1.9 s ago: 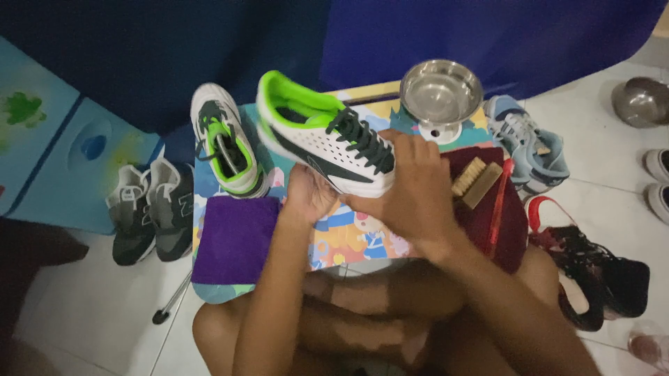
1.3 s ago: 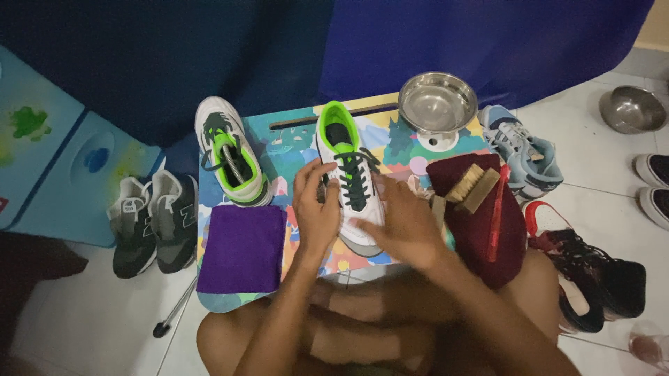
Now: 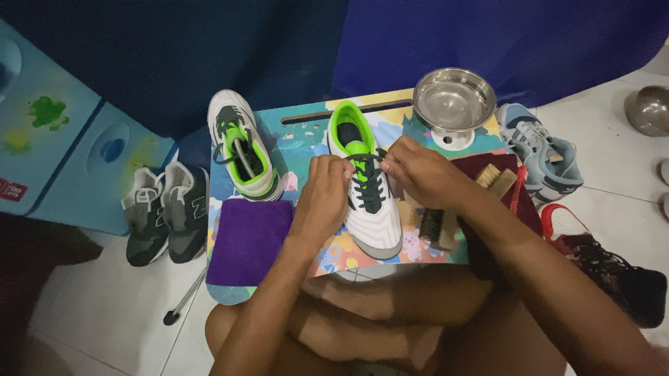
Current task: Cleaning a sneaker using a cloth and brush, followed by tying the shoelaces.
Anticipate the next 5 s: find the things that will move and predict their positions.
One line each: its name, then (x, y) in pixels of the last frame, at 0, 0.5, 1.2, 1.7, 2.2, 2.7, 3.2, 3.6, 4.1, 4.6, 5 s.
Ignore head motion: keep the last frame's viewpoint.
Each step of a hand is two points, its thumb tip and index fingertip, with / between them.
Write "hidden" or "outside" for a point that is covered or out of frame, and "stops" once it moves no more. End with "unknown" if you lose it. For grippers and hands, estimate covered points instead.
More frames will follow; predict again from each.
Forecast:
left hand: (345, 170)/(347, 176) (311, 150)/(314, 150) (355, 171)/(339, 155) (347, 158)/(340, 144) (340, 156)/(341, 146) (341, 156)/(341, 149) (340, 159)/(340, 151) (337, 160)/(344, 156) (341, 159)/(342, 161) (362, 161)/(362, 157) (357, 156)/(357, 154)
right hand: (388, 163)/(394, 166) (379, 172)/(387, 153) (392, 160)/(385, 167) (392, 164)/(391, 172) (404, 165)/(418, 178) (397, 167)/(405, 171) (381, 165)/(382, 161) (403, 167)/(399, 154) (382, 148)/(372, 145) (386, 155)/(382, 153) (389, 161)/(385, 151)

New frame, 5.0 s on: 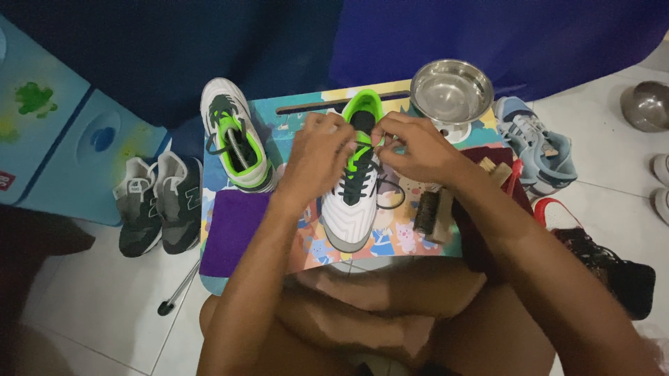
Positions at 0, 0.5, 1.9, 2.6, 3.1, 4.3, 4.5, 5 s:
left hand: (351, 146)/(351, 144) (300, 138)/(294, 134) (344, 162)/(349, 160) (357, 162)/(354, 148) (349, 161)/(352, 162) (363, 159)/(357, 164) (368, 163)/(362, 166) (351, 171)/(362, 156)
right hand: (383, 152)/(379, 141) (390, 155)/(386, 148) (385, 164)/(376, 158) (373, 175)/(378, 172) (376, 173)/(375, 173) (381, 175)/(382, 184) (383, 174)/(384, 188) (381, 156)/(371, 148)

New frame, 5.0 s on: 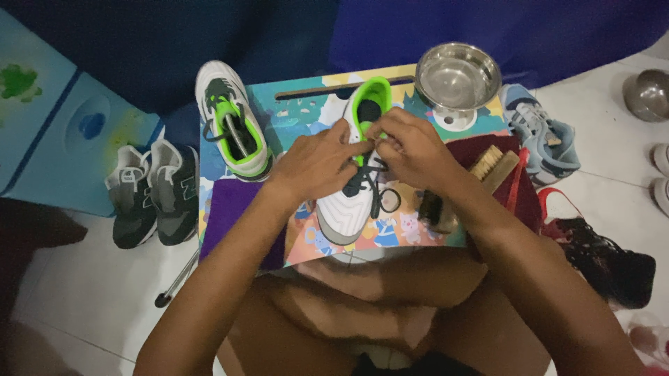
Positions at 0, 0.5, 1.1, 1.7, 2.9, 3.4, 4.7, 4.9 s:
left hand: (350, 161)/(362, 146) (350, 153)/(357, 131) (339, 145)/(338, 136) (337, 151)/(347, 138) (335, 170)/(323, 186) (329, 194)/(311, 204) (338, 167)/(338, 165) (342, 171)/(341, 165)
right hand: (382, 146)/(372, 138) (367, 148)/(385, 146) (375, 151)/(386, 145) (363, 133)/(355, 111) (361, 141)/(349, 112) (361, 142)/(348, 113) (380, 165)/(379, 165) (376, 170)/(381, 170)

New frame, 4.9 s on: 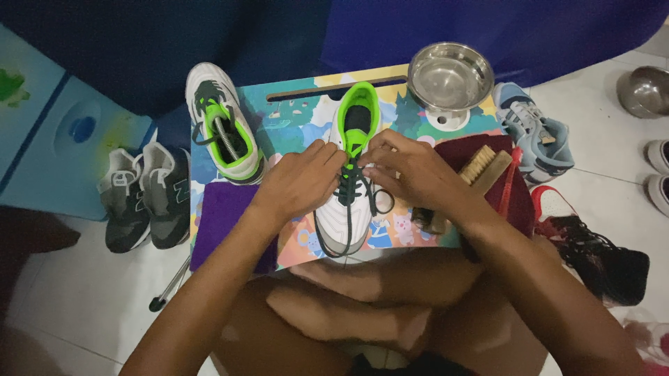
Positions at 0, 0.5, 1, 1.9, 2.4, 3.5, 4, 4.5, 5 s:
white sneaker with neon green lining and dark laces: (349, 170) (354, 176) (351, 179) (350, 175) (352, 177) (351, 175) (354, 179) (354, 176) (357, 184)
left hand: (336, 172)/(335, 165) (344, 183)/(341, 178) (328, 189)/(318, 188) (293, 191)/(281, 185) (330, 172)/(326, 171) (302, 180)/(294, 173) (329, 173)/(326, 179) (353, 153)/(356, 130) (343, 170)/(347, 148)
right hand: (369, 171)/(374, 170) (379, 176)/(379, 176) (381, 175)/(395, 185) (407, 190)/(427, 183) (384, 172)/(385, 169) (419, 168)/(430, 171) (384, 178)/(396, 184) (370, 171)/(376, 143) (379, 159)/(372, 142)

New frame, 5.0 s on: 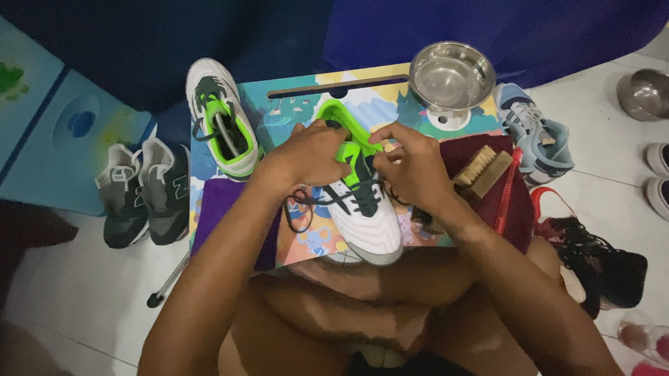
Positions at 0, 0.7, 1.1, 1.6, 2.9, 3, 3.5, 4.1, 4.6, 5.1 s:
wooden brush with pale bristles: (484, 171) (484, 171) (472, 169) (367, 186) (370, 137) (342, 186) (361, 181) (370, 183) (353, 166) (366, 156)
left hand: (342, 169)/(347, 147) (345, 174)/(338, 178) (348, 161)/(343, 170) (345, 139)/(337, 175) (315, 124)/(353, 159) (319, 120)/(350, 158) (323, 128)/(342, 167) (331, 131)/(349, 159) (321, 126)/(354, 151) (320, 129)/(351, 151)
right hand: (378, 158)/(372, 141) (385, 151)/(382, 125) (468, 204)/(491, 159) (371, 206)/(380, 169) (344, 198)/(363, 161) (347, 207)/(357, 172) (366, 218)/(358, 183) (382, 201)/(365, 159) (340, 190)/(358, 141) (346, 192)/(364, 135)

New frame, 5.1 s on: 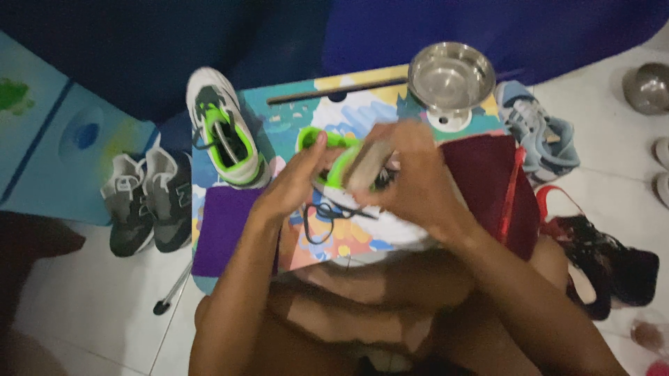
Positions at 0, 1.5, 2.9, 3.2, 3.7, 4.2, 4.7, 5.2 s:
wooden brush with pale bristles: (367, 165) (362, 204) (389, 166) (393, 160) (373, 143) (379, 140) (368, 171) (360, 155)
left hand: (321, 136)/(353, 155) (332, 113)/(343, 149) (336, 207)/(352, 176) (341, 201)/(351, 169) (351, 199)/(343, 142) (340, 194)/(334, 170) (354, 194)/(344, 182) (367, 196)/(344, 185)
right hand: (349, 198)/(365, 140) (358, 233)/(358, 172) (386, 177)/(419, 155) (385, 172)/(422, 154) (346, 177)/(386, 150) (361, 170)/(397, 139) (358, 197)/(392, 145) (339, 193)/(374, 155)

